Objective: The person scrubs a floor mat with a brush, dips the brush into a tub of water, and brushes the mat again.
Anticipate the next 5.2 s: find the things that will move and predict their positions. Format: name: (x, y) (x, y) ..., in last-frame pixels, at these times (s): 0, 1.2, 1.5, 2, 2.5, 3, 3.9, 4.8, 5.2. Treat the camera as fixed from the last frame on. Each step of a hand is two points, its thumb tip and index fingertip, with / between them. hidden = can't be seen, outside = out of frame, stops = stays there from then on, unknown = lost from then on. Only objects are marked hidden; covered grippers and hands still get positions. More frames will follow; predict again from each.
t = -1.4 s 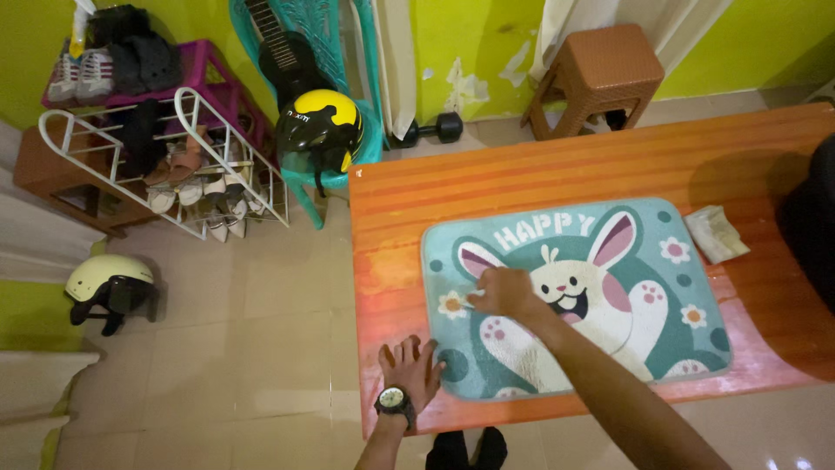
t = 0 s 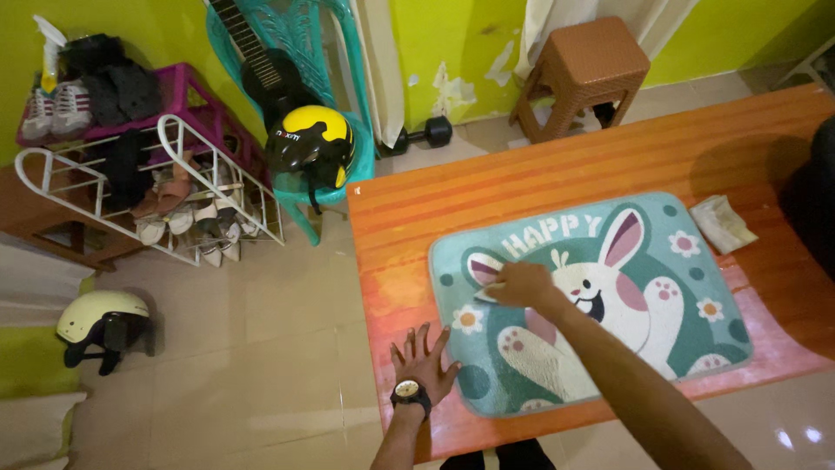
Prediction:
white scrub brush: (505, 292) (527, 270) (474, 277) (527, 262) (468, 272) (519, 254) (514, 240) (512, 233) (457, 230)
left hand: (458, 367)/(444, 328) (460, 365)/(444, 326) (461, 368)/(444, 327) (462, 363)/(445, 323) (451, 330)/(435, 294) (454, 328)/(437, 290) stops
right hand: (483, 295)/(500, 291) (510, 269)/(531, 273) (457, 281)/(469, 273) (505, 268)/(528, 263) (450, 274)/(462, 270) (498, 253)/(519, 246) (491, 236)/(509, 231) (489, 234)/(507, 225) (442, 226)/(450, 224)

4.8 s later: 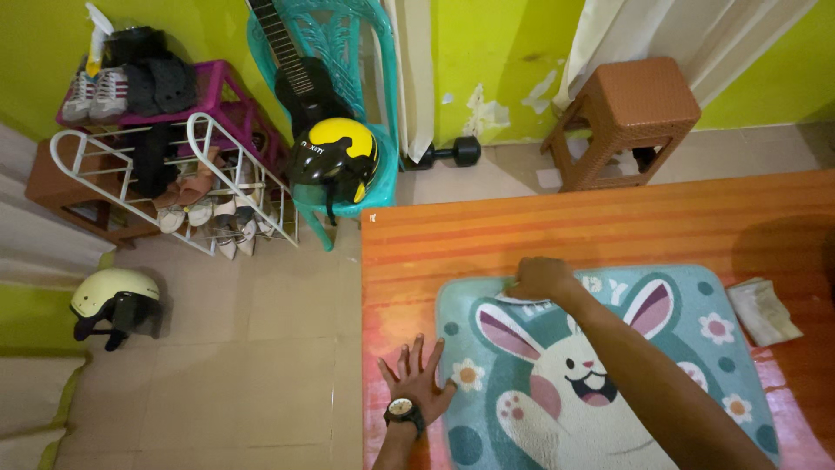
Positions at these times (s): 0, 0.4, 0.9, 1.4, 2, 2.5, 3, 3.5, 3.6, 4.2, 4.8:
white scrub brush: (527, 292) (469, 283) (530, 271) (504, 290) (505, 276) (495, 289) (492, 292) (496, 320) (498, 323) (482, 307) (479, 285)
right hand: (503, 292)/(523, 282) (453, 278)/(463, 274) (507, 267)/(523, 257) (484, 286)/(498, 282) (499, 281)/(506, 276) (478, 297)/(493, 310) (482, 308)/(506, 321) (481, 332)/(497, 338) (485, 337)/(510, 344) (469, 317)/(491, 330) (458, 292)/(474, 299)

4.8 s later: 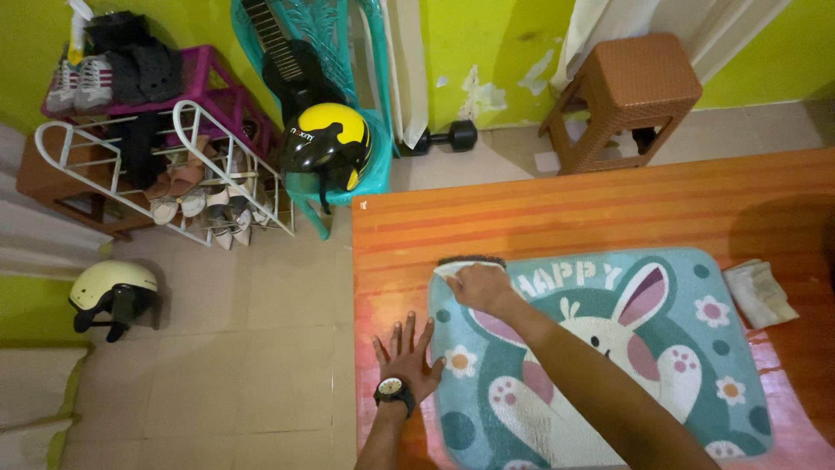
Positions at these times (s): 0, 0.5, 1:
white scrub brush: (468, 270) (467, 288) (472, 307)
right hand: (447, 278)/(464, 285) (451, 307)/(445, 305) (456, 318)/(479, 331)

